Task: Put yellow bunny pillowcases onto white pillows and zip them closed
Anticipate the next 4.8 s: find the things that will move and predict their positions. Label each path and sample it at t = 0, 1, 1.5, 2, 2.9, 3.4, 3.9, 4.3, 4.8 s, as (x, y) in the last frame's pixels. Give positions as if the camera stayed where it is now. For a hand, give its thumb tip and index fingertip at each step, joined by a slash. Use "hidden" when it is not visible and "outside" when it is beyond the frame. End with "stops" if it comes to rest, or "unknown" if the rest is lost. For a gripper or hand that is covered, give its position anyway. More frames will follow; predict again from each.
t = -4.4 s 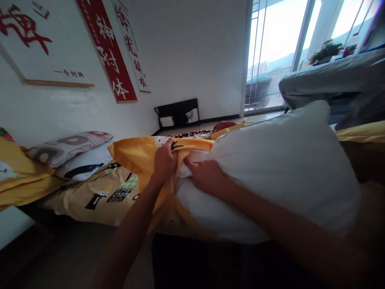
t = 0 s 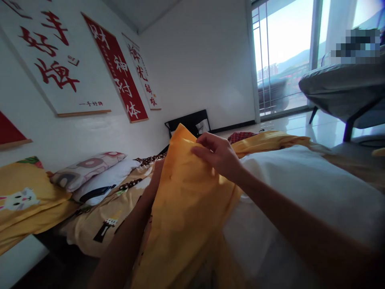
yellow bunny pillowcase: (183, 205) (171, 193) (173, 173) (177, 165) (175, 168) (175, 152) (172, 172) (162, 159) (153, 163)
white pillow: (289, 213) (292, 216) (295, 219) (296, 194) (287, 188) (282, 191) (291, 197) (273, 193) (250, 181)
right hand: (191, 147)/(198, 149) (187, 131)/(193, 135) (216, 142)/(225, 147) (210, 147)/(224, 150) (221, 144)/(227, 143) (238, 102)/(242, 109) (245, 127)/(249, 133) (269, 99)/(267, 106) (240, 115)/(238, 116)

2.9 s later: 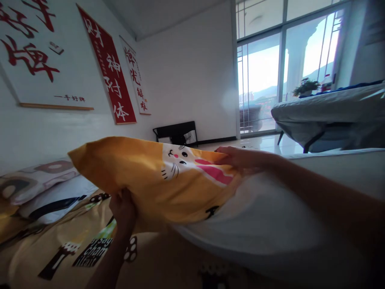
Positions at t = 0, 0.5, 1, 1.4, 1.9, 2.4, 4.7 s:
yellow bunny pillowcase: (162, 183) (164, 165) (158, 186) (149, 172) (138, 175) (145, 218) (201, 175)
white pillow: (280, 217) (275, 220) (277, 221) (268, 223) (240, 203) (206, 201) (231, 235)
left hand: (125, 187)/(126, 198) (122, 179)/(122, 184) unknown
right hand: (213, 161)/(218, 160) (232, 122)/(235, 129) (237, 147)/(240, 153) (260, 124)/(256, 130) (231, 134)/(228, 134) (219, 213)/(214, 193) (229, 255)/(209, 241)

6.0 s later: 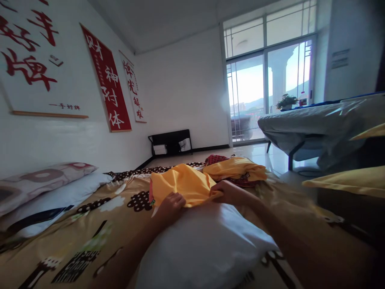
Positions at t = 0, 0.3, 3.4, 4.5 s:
white pillow: (202, 241) (202, 241) (199, 231) (196, 235)
left hand: (184, 205)/(183, 207) (161, 198)/(165, 195) unknown
right hand: (212, 202)/(214, 202) (230, 195)/(235, 192) (197, 216)/(195, 221) (189, 212)/(191, 221)

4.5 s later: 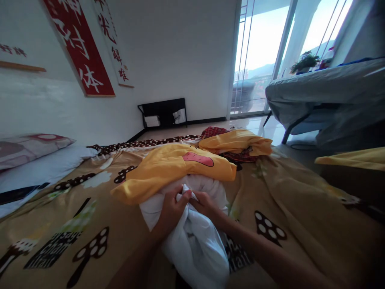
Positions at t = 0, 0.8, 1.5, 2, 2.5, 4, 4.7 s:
yellow bunny pillowcase: (174, 165) (174, 165) (174, 165) (174, 165) (175, 159) (182, 162) (188, 174)
white pillow: (192, 229) (191, 204) (191, 208) (191, 211) (185, 206) hidden (203, 236)
right hand: (183, 197)/(185, 205) (195, 224)/(191, 186) (189, 207)/(187, 186) (191, 198)/(179, 180) (185, 193)/(182, 185) unknown

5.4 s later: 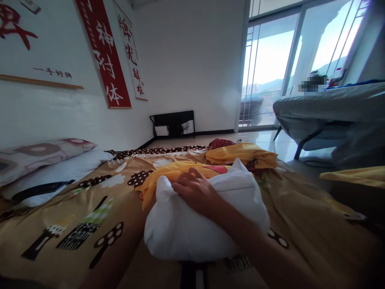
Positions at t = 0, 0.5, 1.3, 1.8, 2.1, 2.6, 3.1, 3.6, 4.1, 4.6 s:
yellow bunny pillowcase: (187, 173) (182, 171) (180, 172) (170, 169) (174, 167) (180, 158) (178, 157) (177, 164) (176, 161) hidden
white pillow: (202, 217) (205, 217) (219, 208) (218, 191) (217, 181) (222, 176) (222, 179) (223, 180) (224, 179) (227, 176)
right hand: (177, 188)/(174, 191) (183, 187)/(181, 189) (191, 179)/(195, 184) (179, 216)/(178, 192) (181, 200)/(180, 187) (195, 186)/(191, 168) (193, 193)/(189, 171) (184, 186)/(181, 182) (192, 178)/(190, 178) (186, 182)/(187, 178)

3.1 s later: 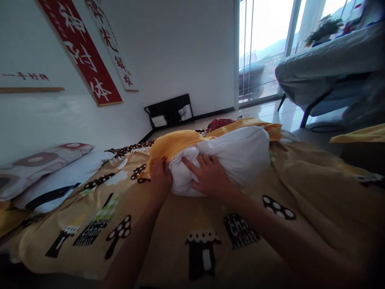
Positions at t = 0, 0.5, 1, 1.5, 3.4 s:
yellow bunny pillowcase: (171, 145) (171, 153) (171, 150) hidden (164, 172)
left hand: (167, 168)/(167, 161) (166, 181)/(167, 176) (162, 182)/(161, 178) unknown
right hand: (191, 180)/(183, 158) (181, 174)/(179, 171) (188, 164)/(187, 165) (182, 170)/(183, 166) unknown

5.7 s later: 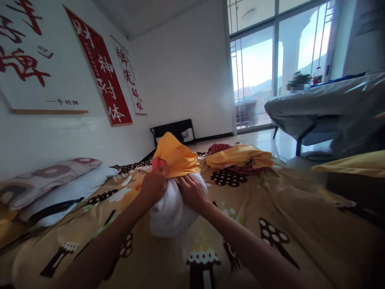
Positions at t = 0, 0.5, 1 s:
yellow bunny pillowcase: (173, 159) (163, 172) (152, 140)
white pillow: (173, 205) (186, 201) (169, 186)
left hand: (163, 180)/(167, 175) (170, 193)/(176, 189) (158, 151)/(161, 145)
right hand: (180, 186)/(176, 180) (166, 231)/(164, 211) (160, 211)/(152, 199)

